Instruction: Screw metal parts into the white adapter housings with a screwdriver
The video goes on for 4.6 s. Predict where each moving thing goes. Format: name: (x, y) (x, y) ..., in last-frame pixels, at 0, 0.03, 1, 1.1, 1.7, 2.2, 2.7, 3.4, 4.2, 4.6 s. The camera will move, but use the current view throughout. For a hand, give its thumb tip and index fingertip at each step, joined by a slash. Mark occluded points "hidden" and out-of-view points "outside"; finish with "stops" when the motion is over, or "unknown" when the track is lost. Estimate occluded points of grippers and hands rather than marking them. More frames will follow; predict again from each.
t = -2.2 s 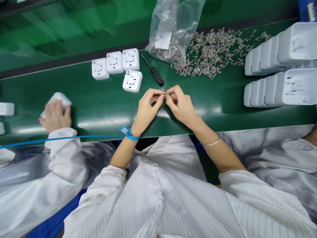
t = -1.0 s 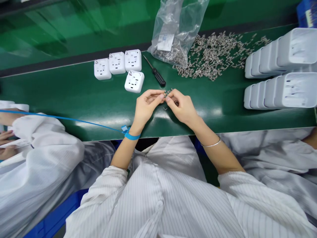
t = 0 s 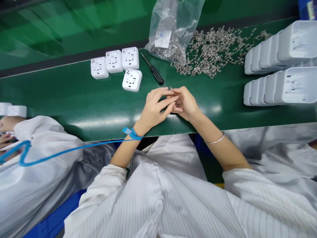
handful of small metal parts: (178, 102) (178, 103) (183, 95) (184, 94) (197, 87) (185, 97) (183, 92) (183, 92) (184, 94) (186, 94)
left hand: (176, 103)/(177, 98) (176, 104)/(178, 98) (175, 99)/(169, 89) (167, 92)/(164, 85) (176, 89)/(170, 90) (174, 88)/(166, 76) (171, 92)/(166, 79) (172, 93)/(168, 90) (170, 96)/(170, 96) (170, 93)/(170, 89)

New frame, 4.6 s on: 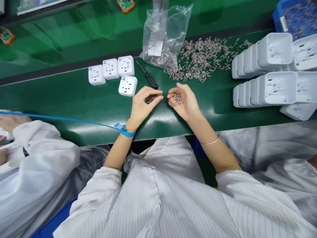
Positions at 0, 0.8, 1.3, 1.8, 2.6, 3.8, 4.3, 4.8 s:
handful of small metal parts: (178, 98) (185, 94) (174, 100) (185, 90) outside hidden hidden hidden
left hand: (163, 97)/(163, 93) (171, 99)/(169, 97) (164, 94)/(165, 86) (160, 96)/(161, 92) (162, 99)/(163, 97) (161, 99)/(160, 90) (162, 99)/(159, 92) (157, 94)/(157, 91)
right hand: (176, 77)/(170, 91) (186, 74)/(176, 83) (175, 80)/(164, 87) (199, 71)/(180, 66) unknown

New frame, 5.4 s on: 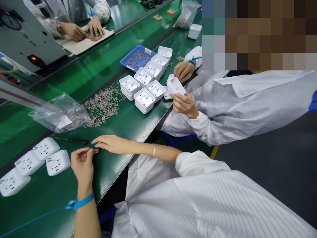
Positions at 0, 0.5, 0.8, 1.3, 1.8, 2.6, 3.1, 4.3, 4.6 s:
white adapter housing: (175, 85) (178, 92) (174, 90) (176, 91) (147, 112) (87, 175) (79, 192) (62, 208) (92, 189)
left hand: (95, 149)/(88, 150) (110, 149)/(108, 147) (107, 151)/(107, 147) (108, 149)/(106, 146) (111, 152)/(105, 143) (93, 190)/(75, 183) (92, 195)/(87, 195) (62, 211)/(69, 206) (101, 196)/(101, 192)
right hand: (99, 147)/(97, 146) (184, 90)/(176, 85) (180, 86)/(176, 84) (179, 82)/(176, 83) (154, 105)/(147, 97) (88, 174)/(83, 161) (78, 191)/(73, 179) (87, 146)/(87, 148) unknown

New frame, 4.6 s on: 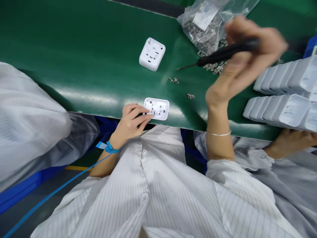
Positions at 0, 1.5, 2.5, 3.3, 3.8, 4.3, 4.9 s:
black-handled screwdriver: hidden hidden (193, 125) (184, 123) (204, 124) (210, 104) (217, 102)
white adapter housing: (152, 54) (152, 54) (152, 54) (119, 28) (94, 11) stops
white adapter housing: (156, 109) (158, 105) (123, 82) (93, 12) outside stops
small cluster of metal parts: (174, 81) (174, 81) (174, 81) (174, 81) hidden hidden (216, 60)
left hand: (148, 118)/(152, 117) (155, 119)/(163, 119) (133, 86)/(125, 74) (137, 40)/(124, 18) (193, 103)/(189, 66) (204, 81)/(204, 75) (219, 53)/(219, 51)

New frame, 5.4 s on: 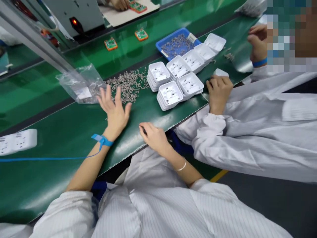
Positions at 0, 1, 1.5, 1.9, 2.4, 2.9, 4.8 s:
black-handled screwdriver: (150, 134) (161, 116) (163, 116) (156, 121) (144, 127) (143, 127) (56, 121)
white adapter housing: (171, 93) (156, 99) (154, 96) (76, 134) (74, 135) (74, 135) (76, 133)
white adapter housing: hidden hidden hidden (80, 134) (91, 148) (87, 147) (87, 147)
white adapter housing: hidden hidden hidden (83, 136) (95, 150) (108, 156) (102, 158)
stack of white adapter housings: (168, 98) (156, 103) (155, 101) (150, 103) stops
left hand: (133, 104)/(121, 86) (160, 110)/(161, 91) (159, 105)/(158, 85) (94, 135)/(78, 118) (103, 152)/(85, 134) (122, 158)/(111, 146) (90, 143)/(92, 133)
right hand: (142, 127)/(141, 125) (157, 115)/(154, 114) (156, 114)/(155, 114) (149, 119)/(149, 118) (129, 124)/(131, 121) (128, 124)/(130, 121) (27, 112)/(54, 118)

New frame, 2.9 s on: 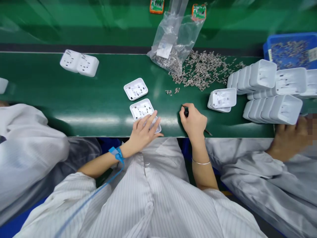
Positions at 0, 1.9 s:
black-handled screwdriver: (195, 120) (141, 65)
left hand: (162, 136)/(161, 120) (142, 105)/(148, 97)
right hand: (183, 109)/(183, 106) (130, 37)/(137, 60)

